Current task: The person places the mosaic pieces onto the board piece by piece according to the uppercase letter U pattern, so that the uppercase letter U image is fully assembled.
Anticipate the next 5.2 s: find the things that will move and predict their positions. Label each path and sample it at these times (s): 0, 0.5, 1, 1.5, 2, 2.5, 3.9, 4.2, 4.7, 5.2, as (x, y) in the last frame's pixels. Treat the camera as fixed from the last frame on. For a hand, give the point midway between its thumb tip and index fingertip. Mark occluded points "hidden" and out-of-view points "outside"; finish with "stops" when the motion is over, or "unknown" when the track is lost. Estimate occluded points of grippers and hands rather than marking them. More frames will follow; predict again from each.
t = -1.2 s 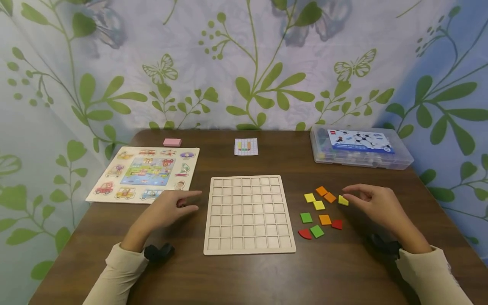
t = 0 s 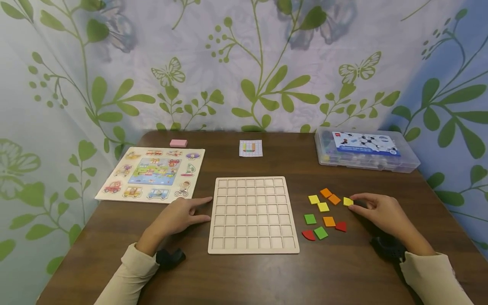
yellow square mosaic tile: (348, 202) (347, 201) (347, 201) (345, 200) (337, 196) (317, 189) (258, 188) (247, 188) (237, 189) (235, 190)
right hand: (354, 204) (354, 203) (354, 203) (353, 202) (344, 200) (323, 192) (262, 190) (251, 189) (240, 191) (238, 191)

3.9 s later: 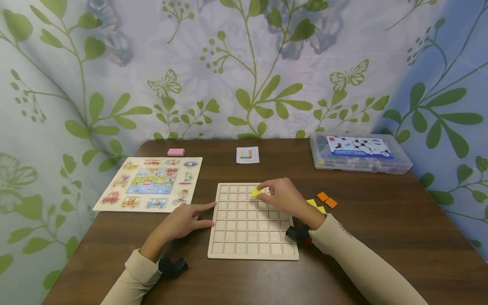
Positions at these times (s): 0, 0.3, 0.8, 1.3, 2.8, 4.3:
yellow square mosaic tile: (255, 193) (244, 193) (234, 195) stops
right hand: (259, 195) (248, 194) (238, 197) (235, 197) (241, 193) (322, 207)

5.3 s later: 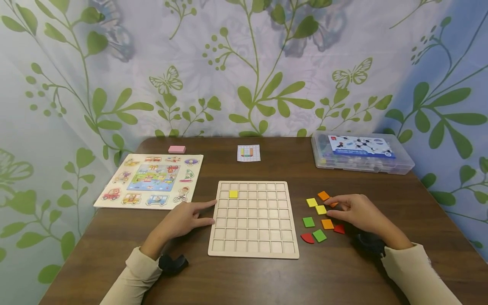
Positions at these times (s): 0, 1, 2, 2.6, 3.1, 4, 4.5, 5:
yellow square mosaic tile: (321, 209) (322, 210) (322, 211) (317, 206) (310, 201) (294, 207) (284, 210) (270, 209)
right hand: (330, 210) (329, 212) (329, 214) (324, 211) (317, 205) (300, 212) (289, 213) (274, 212)

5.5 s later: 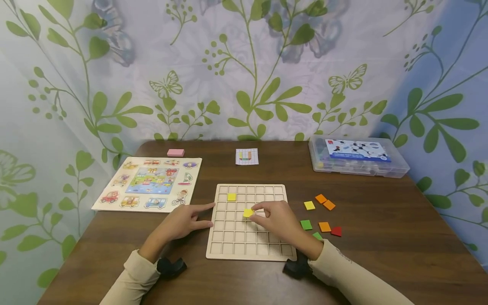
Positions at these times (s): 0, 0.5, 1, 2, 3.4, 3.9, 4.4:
yellow square mosaic tile: (249, 213) (234, 205) (229, 200) (230, 204) stops
right hand: (253, 216) (238, 207) (234, 202) (236, 205) (237, 203) (246, 190) (270, 191)

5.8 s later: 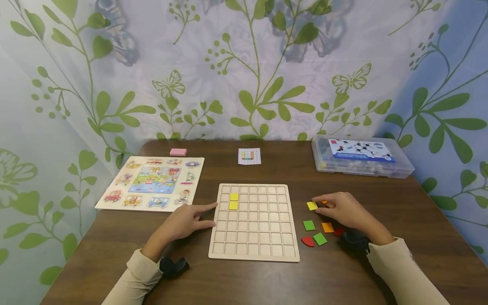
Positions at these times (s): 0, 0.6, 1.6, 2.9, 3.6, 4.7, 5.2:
yellow square mosaic tile: (312, 206) (312, 206) (312, 206) (273, 213) (254, 214) (233, 215) (232, 214)
right hand: (318, 206) (318, 207) (318, 208) (279, 215) (259, 217) (238, 216) (236, 216)

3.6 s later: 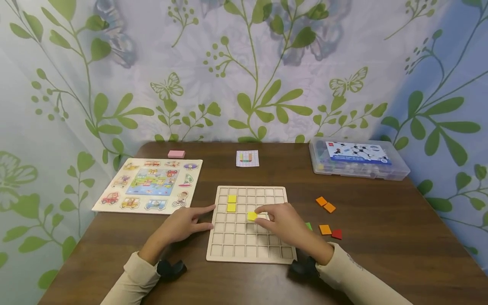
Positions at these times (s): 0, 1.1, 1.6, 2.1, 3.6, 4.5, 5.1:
yellow square mosaic tile: (252, 216) (231, 217) stops
right hand: (257, 219) (236, 218) (234, 218) (234, 218) (235, 216) (301, 216) (325, 220)

